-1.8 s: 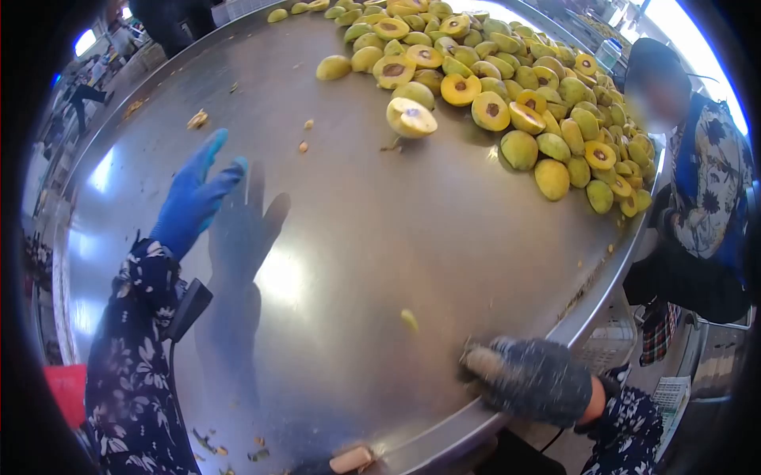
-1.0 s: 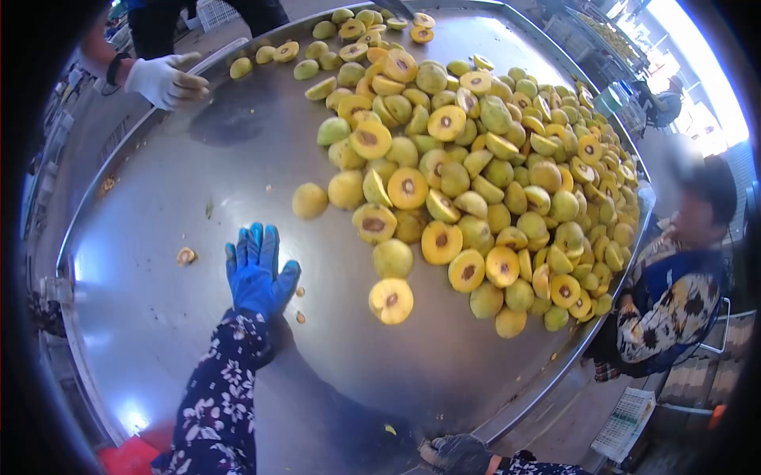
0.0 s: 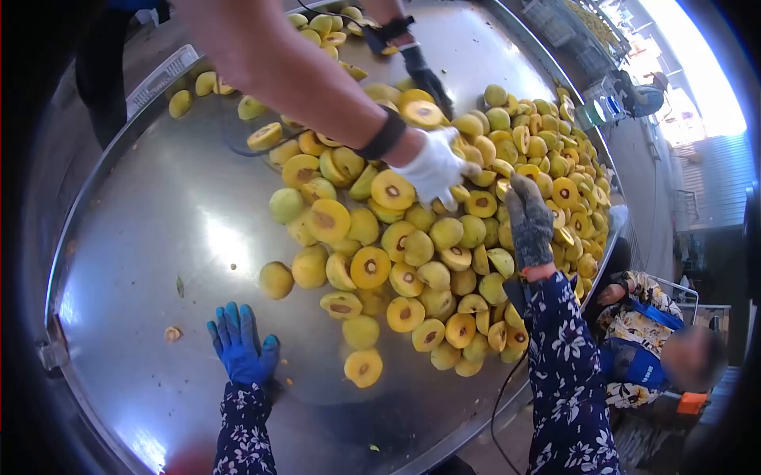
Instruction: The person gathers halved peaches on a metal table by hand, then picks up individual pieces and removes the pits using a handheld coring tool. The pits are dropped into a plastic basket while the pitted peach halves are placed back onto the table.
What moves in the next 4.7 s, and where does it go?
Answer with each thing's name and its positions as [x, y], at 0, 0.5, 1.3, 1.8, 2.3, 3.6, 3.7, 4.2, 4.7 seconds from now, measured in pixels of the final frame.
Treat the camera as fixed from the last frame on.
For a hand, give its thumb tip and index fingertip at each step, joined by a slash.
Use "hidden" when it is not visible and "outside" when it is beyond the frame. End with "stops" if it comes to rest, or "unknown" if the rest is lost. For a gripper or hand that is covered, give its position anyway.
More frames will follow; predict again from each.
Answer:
bunch of yellow peach halves: [410, 279] [405, 282] [343, 366] [348, 419] [348, 419] [348, 419] [348, 419] [348, 419] [357, 426]
left hand: [267, 341]/[242, 307] [269, 340]/[236, 307] [270, 338]/[234, 308] [270, 338]/[234, 307] [271, 342]/[235, 309] [278, 343]/[238, 307] [277, 343]/[237, 307] [275, 339]/[238, 306] [259, 311]/[227, 283]
right hand: [509, 194]/[514, 179] [427, 126]/[446, 107] [347, 375]/[342, 335] [356, 135]/[368, 111] [302, 259]/[294, 231] [470, 261]/[477, 237] [499, 211]/[515, 186] [472, 255]/[481, 234] [411, 417]/[413, 395]

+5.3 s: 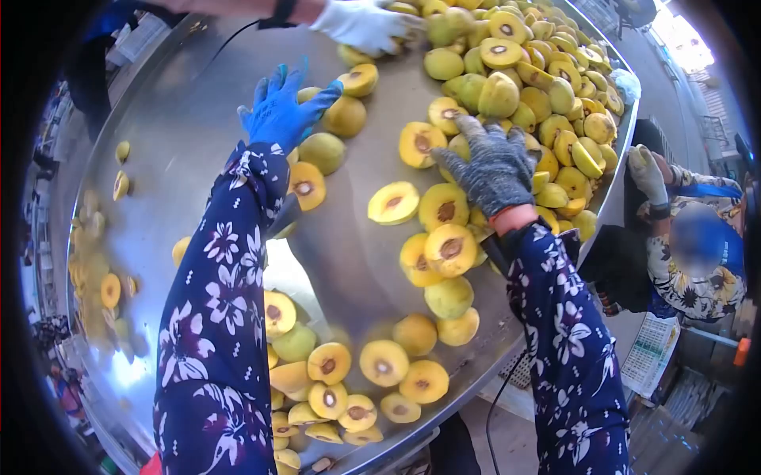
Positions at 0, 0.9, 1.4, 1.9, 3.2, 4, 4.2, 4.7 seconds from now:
bunch of yellow peach halves: [339, 386] [355, 360] [284, 410] [290, 423] [329, 423] [202, 369] stops
left hand: [339, 96]/[299, 67] [360, 249]/[362, 203] [306, 371]/[292, 333] [227, 264]/[205, 219] [290, 303]/[277, 266] unknown
right hand: [440, 157]/[463, 119] [387, 259]/[398, 212] [315, 375]/[304, 341] [421, 304]/[428, 271] [404, 432]/[391, 411] unknown

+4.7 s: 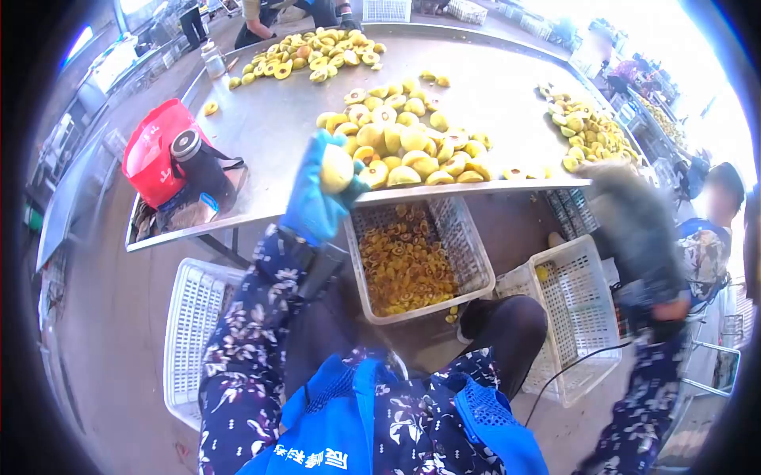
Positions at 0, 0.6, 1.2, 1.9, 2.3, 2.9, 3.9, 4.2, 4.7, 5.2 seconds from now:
dark-handled coring tool: hidden hidden hidden hidden hidden [393, 176] [419, 229] [404, 228] [394, 231] [390, 237]
yellow peach half: [337, 169] [413, 174] [369, 169] [336, 159] [343, 162] [322, 161] [374, 190] [384, 189] [398, 186] [411, 193]
left hand: [313, 137]/[340, 142] [376, 159]/[398, 160] [344, 159]/[370, 152] [305, 155]/[331, 144] [318, 154]/[336, 146] [295, 153]/[321, 144] [351, 168]/[380, 169] [369, 172]/[387, 171] [382, 172]/[397, 170] [399, 177]/[407, 174]
right hand: [594, 205]/[586, 180] [417, 188]/[420, 168] [415, 179]/[412, 173] [391, 197]/[389, 191] [371, 198]/[383, 196] [386, 175]/[387, 167] [404, 240]/[409, 226] [391, 228]/[401, 212] stops

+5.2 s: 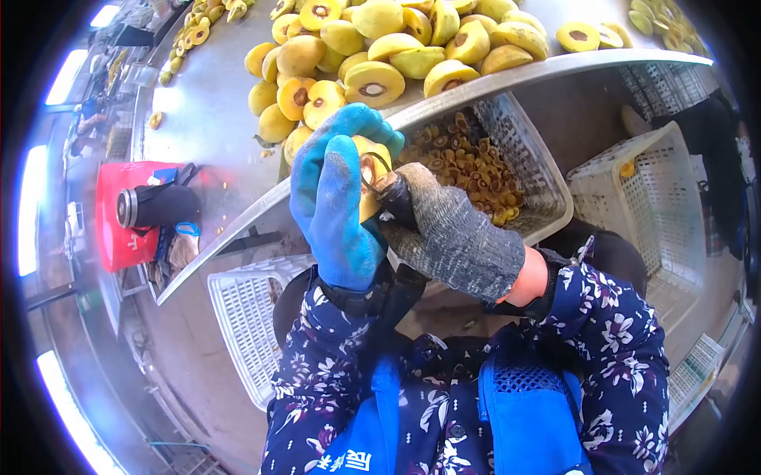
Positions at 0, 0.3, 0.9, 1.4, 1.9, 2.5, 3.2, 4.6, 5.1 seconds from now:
dark-handled coring tool: [395, 197] [397, 207] [421, 234] [433, 249] [435, 265] [484, 216] [430, 228] [469, 124] [466, 131]
yellow peach half: [370, 178] [383, 183] [394, 202] [389, 200] [400, 225] [230, 329] [307, 341] stops
yellow peach half: [325, 104] [325, 104] [325, 104] [325, 104] [325, 104] [325, 104] [325, 104] [363, 109] [409, 126]
white plastic basket: [252, 321] [252, 321] [252, 321] [252, 321] [252, 321] [252, 321] [282, 312] [258, 305] [258, 305]
left hand: [332, 144]/[359, 114] [343, 148]/[369, 121] [400, 173]/[419, 156] [434, 193]/[454, 167] [421, 182]/[467, 161] [221, 297]/[227, 290] [332, 285]/[324, 281] [357, 87]/[355, 63] [357, 84]/[408, 64]
right hand: [380, 227]/[384, 187] [386, 234]/[388, 198] [404, 280]/[399, 238] [411, 301]/[407, 274] [440, 329]/[420, 310] [500, 217]/[490, 211] [446, 237]/[426, 220] [435, 165]/[441, 134] [433, 158]/[443, 120]

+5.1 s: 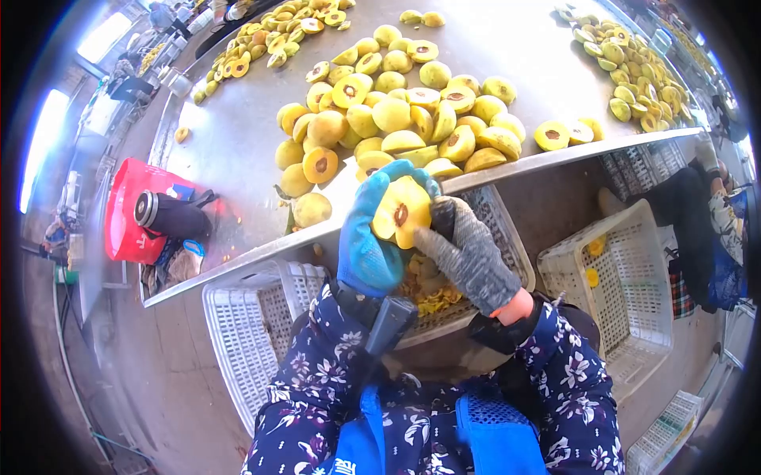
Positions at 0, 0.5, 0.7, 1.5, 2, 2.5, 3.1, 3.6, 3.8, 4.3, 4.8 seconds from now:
dark-handled coring tool: [441, 218] [419, 237] [415, 244] [419, 279] [411, 307] [410, 312] [408, 286] [411, 278] [430, 282] [429, 254] [416, 238]
yellow peach half: [402, 213] [398, 222] [400, 226] [411, 248] [393, 264] [393, 269] [399, 263] [315, 286] [254, 333] hidden hidden
yellow peach half: [373, 163] [373, 163] [373, 163] [373, 163] [373, 163] [373, 163] [373, 163] [373, 163] [373, 163] [386, 177] [337, 175]
left hand: [373, 178]/[409, 167] [374, 195]/[400, 179] [380, 199]/[398, 183] [410, 221]/[431, 213] [422, 272]/[427, 260] [409, 265]/[417, 253] [408, 225]/[414, 228] [315, 252]/[316, 252] [265, 292]/[249, 275] [377, 181]/[381, 151] [332, 172]/[337, 153]
right hand: [415, 236]/[427, 209] [404, 255]/[414, 234] [401, 266]/[409, 234] [401, 309]/[394, 282] [398, 337]/[388, 323] [410, 351]/[388, 341] [414, 302]/[411, 280] [427, 288]/[415, 270] [445, 285]/[444, 281] [418, 277]/[426, 250] [394, 264]/[405, 232]

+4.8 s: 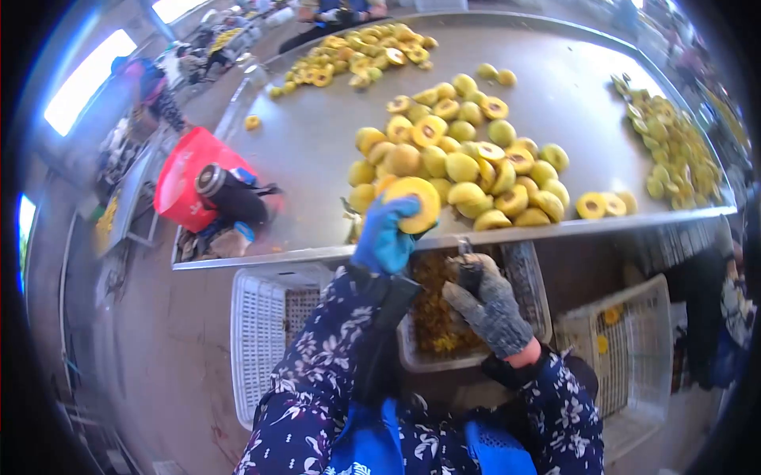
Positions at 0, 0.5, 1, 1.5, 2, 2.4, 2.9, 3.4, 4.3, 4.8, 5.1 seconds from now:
dark-handled coring tool: [468, 272] [456, 266] [451, 272] [454, 294] [457, 306] [459, 309] [459, 310] [457, 320] [462, 314] [472, 301] [477, 323]
yellow peach half: [413, 204] [437, 240] [445, 252] [457, 261] [461, 275] [460, 272] [462, 274] [455, 282] [463, 281] [423, 270] [284, 310]
left hand: [412, 201]/[416, 186] [408, 210]/[438, 201] [430, 224]/[451, 216] [446, 244]/[459, 228] [466, 248]/[478, 251] [474, 262]/[479, 256] [478, 265]/[478, 257] [477, 288]/[483, 276] [480, 259]/[488, 262] [432, 265]/[441, 238] [310, 271]/[296, 255]
right hand: [447, 289]/[459, 265] [439, 285]/[452, 261] [439, 288]/[449, 266] [433, 313]/[449, 286] [438, 322]/[445, 290] [436, 331]/[439, 302] [439, 329]/[444, 294] [439, 344]/[435, 329] [445, 347]/[442, 335] [488, 311]/[482, 298] [493, 327]/[486, 321]

